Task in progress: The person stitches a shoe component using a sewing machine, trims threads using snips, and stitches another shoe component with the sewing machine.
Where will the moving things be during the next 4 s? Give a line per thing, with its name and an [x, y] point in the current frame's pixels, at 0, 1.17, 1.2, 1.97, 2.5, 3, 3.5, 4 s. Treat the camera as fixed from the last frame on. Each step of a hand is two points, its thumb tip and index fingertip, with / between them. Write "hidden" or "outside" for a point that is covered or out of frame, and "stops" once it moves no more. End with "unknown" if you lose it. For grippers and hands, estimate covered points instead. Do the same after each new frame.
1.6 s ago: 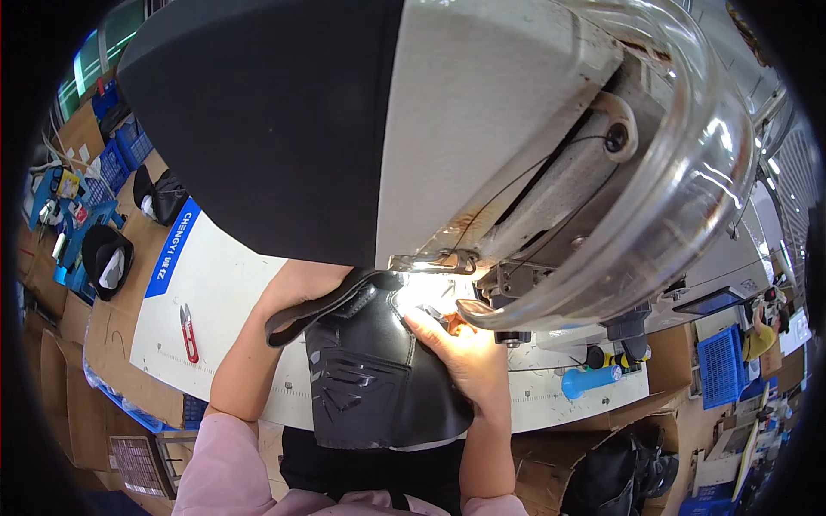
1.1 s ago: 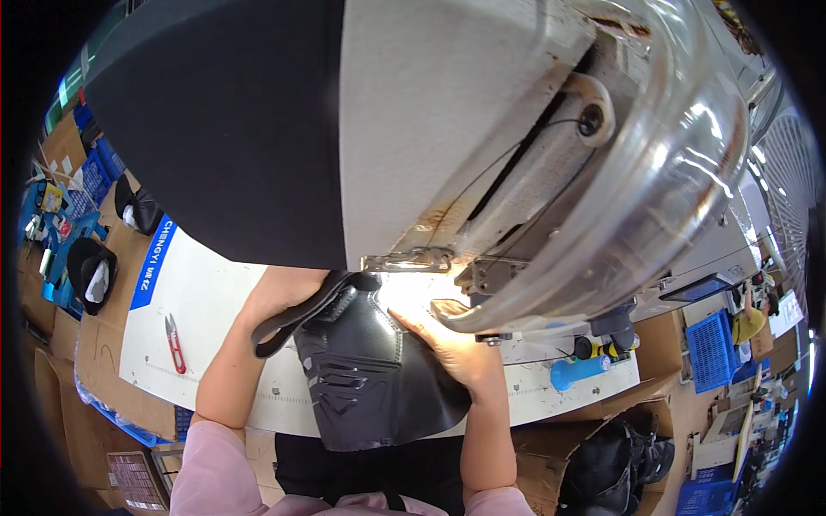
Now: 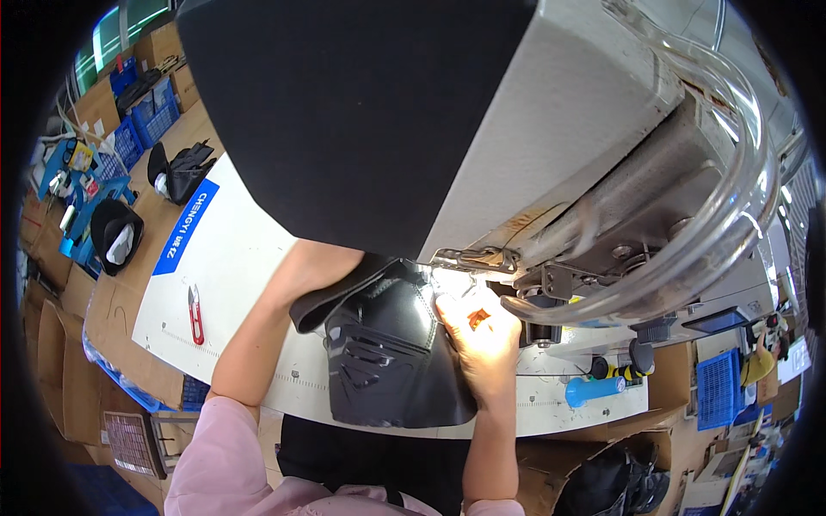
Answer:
black leather shoe upper: [390, 348] [374, 335] [370, 336] [360, 332] [381, 338] [404, 338] [395, 330] [383, 323]
left hand: [366, 235]/[374, 224] [350, 326]/[326, 265] [346, 319]/[325, 263] [338, 291]/[331, 259] [353, 333]/[342, 309] [406, 371]/[378, 358] [394, 353]/[372, 334] [365, 296]/[356, 269]
right hand: [444, 311]/[451, 318] [422, 327]/[417, 334] [421, 328]/[416, 334] [417, 322]/[411, 323] [429, 327]/[424, 327] [461, 333]/[465, 317] [452, 335]/[462, 304] [422, 331]/[447, 303]

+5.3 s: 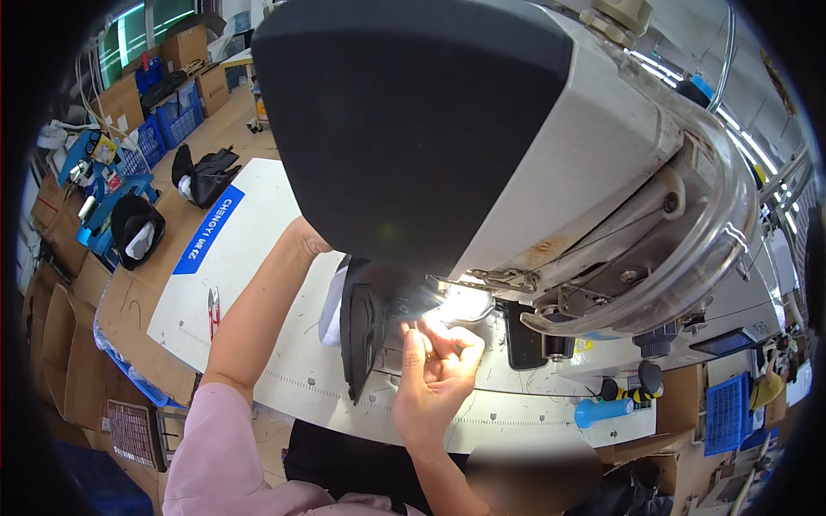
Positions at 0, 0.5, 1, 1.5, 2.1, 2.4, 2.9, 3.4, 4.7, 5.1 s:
black leather shoe upper: [368, 316] [379, 323] [395, 363] [401, 370] [403, 365] [405, 359] [404, 350] [409, 382] [412, 375] [418, 369]
left hand: [396, 219]/[394, 197] [368, 251]/[368, 237] [425, 316]/[410, 302] [419, 309]/[409, 269] [419, 291]/[412, 275] [419, 289]/[414, 280] [418, 291]/[389, 299] [457, 333]/[421, 309] [419, 302]/[413, 264] [415, 302]/[411, 267]
right hand: [410, 337]/[439, 334] [415, 349]/[444, 353] [416, 351]/[439, 356] [436, 352]/[460, 356] [436, 346]/[467, 350] [435, 344]/[466, 348] [441, 365]/[425, 363] [426, 383]/[436, 389] [443, 367]/[432, 374] [443, 366]/[435, 381]

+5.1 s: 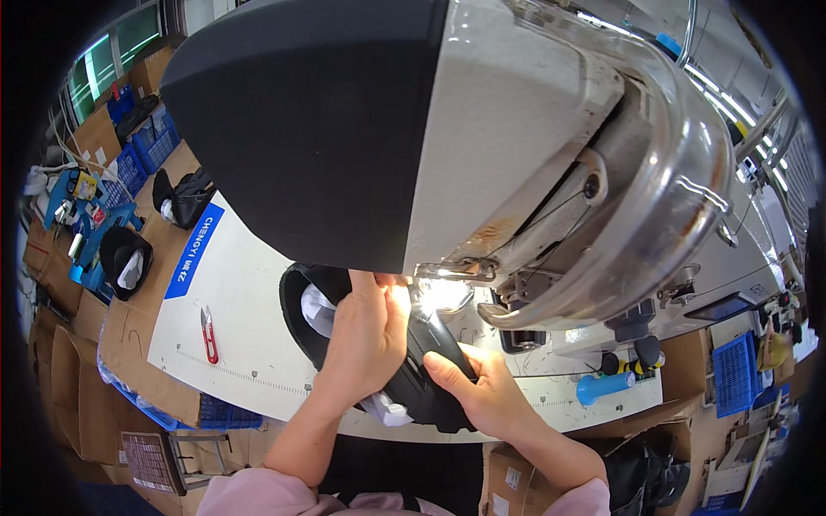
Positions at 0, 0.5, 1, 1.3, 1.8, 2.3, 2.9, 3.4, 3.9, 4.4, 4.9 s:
black leather shoe upper: [407, 365] [404, 365] [393, 352] [386, 347] [390, 353] [400, 356] [269, 323] [329, 367] [339, 399] [388, 356] [364, 331]
left hand: [396, 299]/[387, 264] [400, 306]/[383, 249] [403, 299]/[398, 274] [396, 297]/[398, 281] [391, 299]/[397, 275] [410, 381]/[402, 337] [210, 290]/[211, 275] [198, 360]/[250, 337] [275, 315]/[297, 319] [373, 292]/[366, 272] [344, 212]/[343, 198]
right hand: [431, 360]/[427, 375] [427, 358]/[422, 370] [423, 349]/[417, 369] [415, 341]/[411, 367] [429, 343]/[417, 351] [429, 338]/[417, 349] [331, 388]/[342, 331] [382, 397]/[393, 383] [386, 415]/[401, 397] [442, 345]/[443, 338] [411, 340]/[425, 344]

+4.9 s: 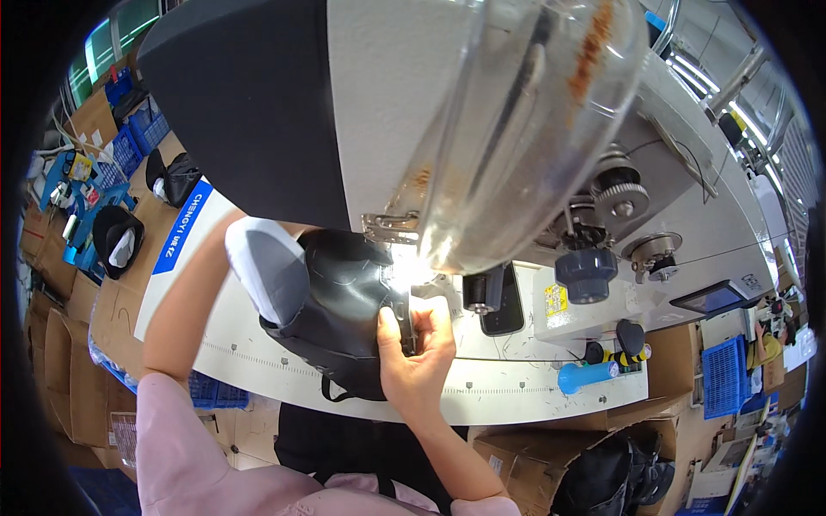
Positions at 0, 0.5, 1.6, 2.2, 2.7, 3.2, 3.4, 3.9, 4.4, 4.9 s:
black leather shoe upper: [338, 303] [333, 330] [334, 333] [340, 327] [343, 325] [342, 326] [344, 327] [332, 317] [338, 307] [366, 341]
left hand: [324, 185]/[325, 173] [385, 283]/[347, 286] [388, 278]/[378, 272] [380, 258]/[368, 272] [379, 258]/[355, 287] [383, 255]/[384, 269] [383, 258]/[385, 269] [384, 246]/[370, 269] [354, 223]/[356, 227] [374, 292]/[341, 288]
right hand: [385, 314]/[401, 320] [374, 314]/[391, 324] [382, 315]/[389, 307] [384, 313]/[387, 300] [388, 315]/[393, 300] [390, 313]/[394, 299] [392, 314]/[396, 299] [383, 304]/[388, 297] [390, 314]/[395, 319] [396, 349]/[416, 340]

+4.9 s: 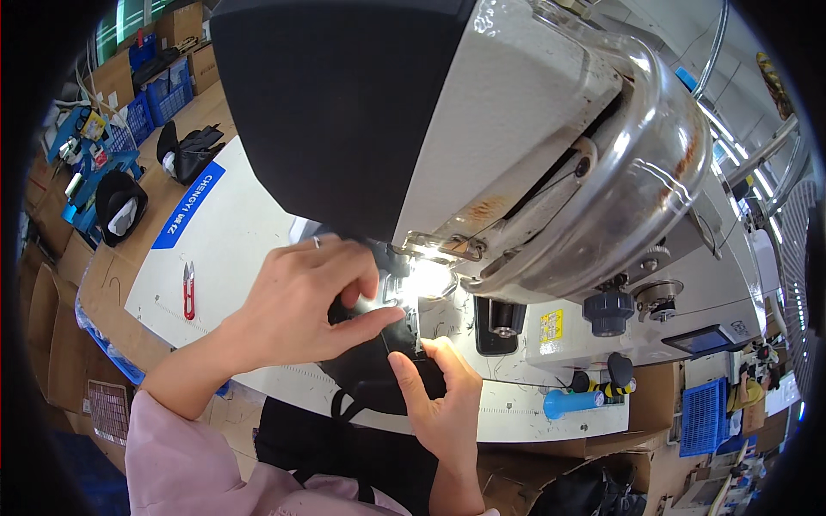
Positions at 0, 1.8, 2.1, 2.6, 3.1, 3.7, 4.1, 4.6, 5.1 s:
black leather shoe upper: [368, 346] [360, 324] [358, 322] [365, 324] [398, 331] [380, 327] [360, 295] [372, 309] [366, 312]
left hand: [383, 298]/[351, 290] [393, 245]/[393, 257] [396, 252]/[391, 262] [369, 243]/[373, 248] [396, 323]/[386, 298] [359, 298]/[362, 272] [392, 395]/[384, 321] [352, 328]/[382, 311] [352, 314]/[384, 289]
right hand: [396, 357]/[416, 350] [402, 330]/[420, 309] [404, 329]/[423, 304] [410, 322]/[430, 300] [461, 324]/[464, 306] [422, 313]/[432, 292] [417, 309]/[430, 286] [441, 305]/[458, 281] [476, 308]/[458, 278]

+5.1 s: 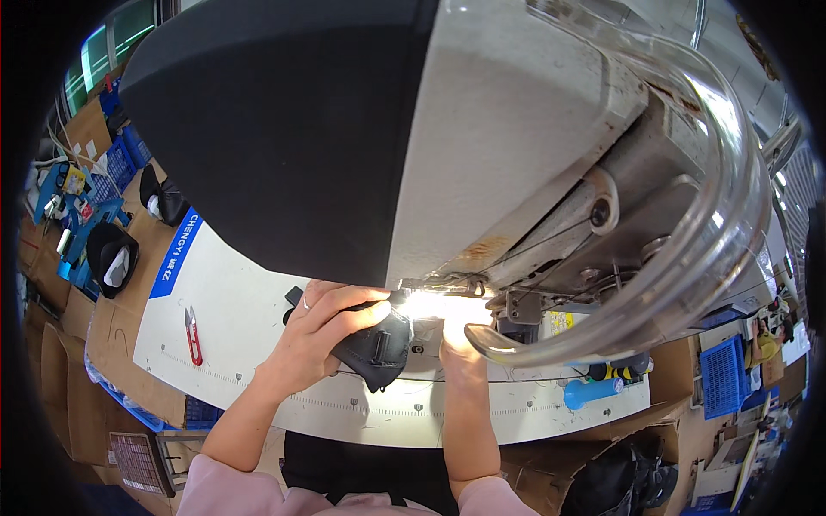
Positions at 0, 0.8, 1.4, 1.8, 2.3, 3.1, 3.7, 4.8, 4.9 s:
black leather shoe upper: [368, 338] [370, 336] [361, 329] [363, 324] [371, 331] [368, 325] [359, 304] [363, 311] [364, 309]
left hand: [354, 343]/[381, 317] [357, 356]/[389, 339] [375, 378]/[404, 345] [388, 365]/[409, 340] [359, 336]/[389, 326] [364, 313]/[369, 307] [360, 301]/[363, 293] [366, 305]/[374, 290] [360, 301]/[375, 286]
right hand: [479, 314]/[456, 286] [470, 304]/[447, 281] [468, 330]/[442, 307] [443, 305]/[441, 296] [430, 303]/[426, 295] [435, 292]/[437, 273] [424, 298]/[428, 284] stops

